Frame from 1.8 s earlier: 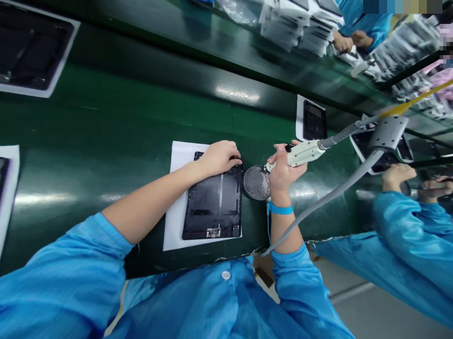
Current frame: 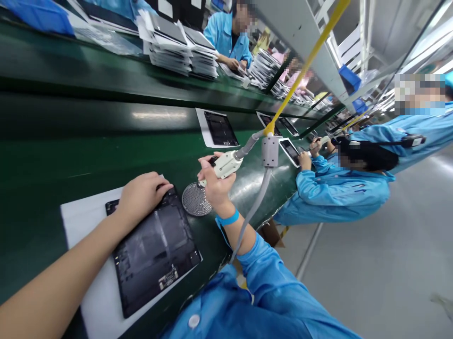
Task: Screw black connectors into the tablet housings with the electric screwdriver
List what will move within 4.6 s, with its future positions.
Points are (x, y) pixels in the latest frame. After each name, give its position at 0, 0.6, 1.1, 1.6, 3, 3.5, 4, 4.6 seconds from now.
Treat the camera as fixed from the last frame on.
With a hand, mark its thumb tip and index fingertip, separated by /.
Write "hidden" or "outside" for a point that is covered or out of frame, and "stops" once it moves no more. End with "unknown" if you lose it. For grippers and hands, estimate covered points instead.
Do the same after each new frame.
white electric screwdriver: (226, 166) (199, 159) (194, 160) (194, 159) (212, 165) (222, 161) (220, 160) (199, 157)
right hand: (201, 157)/(210, 155) (176, 159)/(189, 152) (170, 160)/(180, 155) (170, 155)/(179, 148) (190, 162)/(197, 159) (203, 159)/(212, 151) (200, 158)/(210, 153) (174, 156)/(186, 148)

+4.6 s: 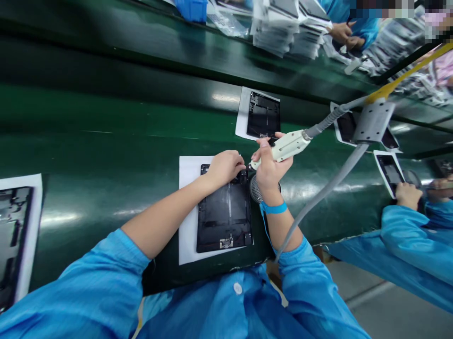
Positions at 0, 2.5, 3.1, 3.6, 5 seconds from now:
white electric screwdriver: (286, 147) (280, 163) (290, 166) (286, 169) (288, 166)
black tablet housing: (224, 209) (196, 209) (200, 215) (194, 222) (111, 94)
white protective sheet: (207, 210) (199, 206) (197, 217) (192, 220) (108, 95)
black tablet housing: (263, 115) (263, 115) (263, 115) (263, 115) (207, 113)
white protective sheet: (258, 114) (258, 114) (258, 114) (258, 114) (202, 111)
left hand: (241, 166)/(241, 168) (181, 213)/(161, 182) (191, 211)/(182, 188) (181, 226)/(179, 215) (187, 114)/(175, 101)
right hand: (264, 139)/(274, 134) (272, 163)/(280, 153) (268, 165)/(279, 155) (266, 168)/(277, 158) (272, 164)/(279, 157)

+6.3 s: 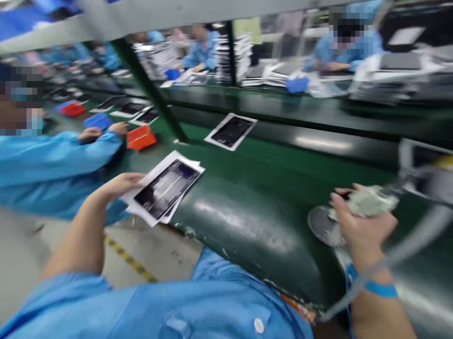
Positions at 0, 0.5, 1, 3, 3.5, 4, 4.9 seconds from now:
white electric screwdriver: (368, 202) outside stops
right hand: (326, 195)/(339, 192) outside outside unknown

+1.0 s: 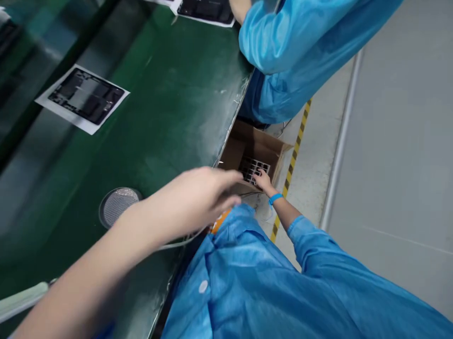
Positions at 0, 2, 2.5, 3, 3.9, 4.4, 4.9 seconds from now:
white tray of black connectors: (255, 170) hidden hidden (261, 166) (270, 182) (265, 182) (264, 182)
brown cardboard box: (253, 158) (253, 158) (253, 158) (253, 158) (260, 176) (258, 175) (262, 176)
left hand: (240, 186)/(236, 168) (257, 206)/(252, 204) unknown

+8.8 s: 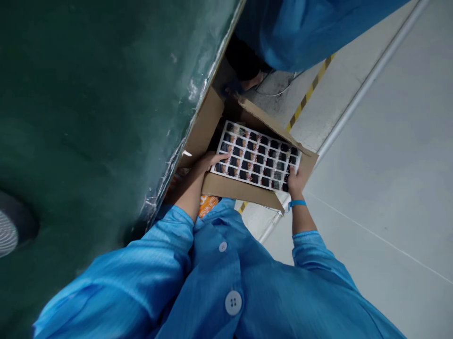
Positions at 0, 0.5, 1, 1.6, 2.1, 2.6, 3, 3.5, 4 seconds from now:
white tray of black connectors: (256, 157) (260, 163) (267, 190) (248, 263) (234, 269) (222, 265) (226, 258) (234, 239) (240, 227)
brown cardboard box: (248, 151) (248, 151) (248, 151) (248, 151) (254, 185) (243, 156) (242, 172) stops
left hand: (236, 154)/(229, 157) (238, 164)/(231, 156) (239, 200)/(230, 186) (198, 283)/(199, 238) (189, 285)/(192, 243) (193, 277)/(194, 243) (198, 270)/(196, 238) (199, 260)/(197, 226) (207, 229)/(206, 192)
right hand: (292, 165)/(289, 167) (297, 173)/(293, 176) (308, 193)/(304, 193) (305, 199)/(303, 206) (206, 195)/(214, 185) (216, 151)/(218, 151) (209, 183)/(206, 176) (202, 183)/(202, 182) (205, 165)/(208, 164)

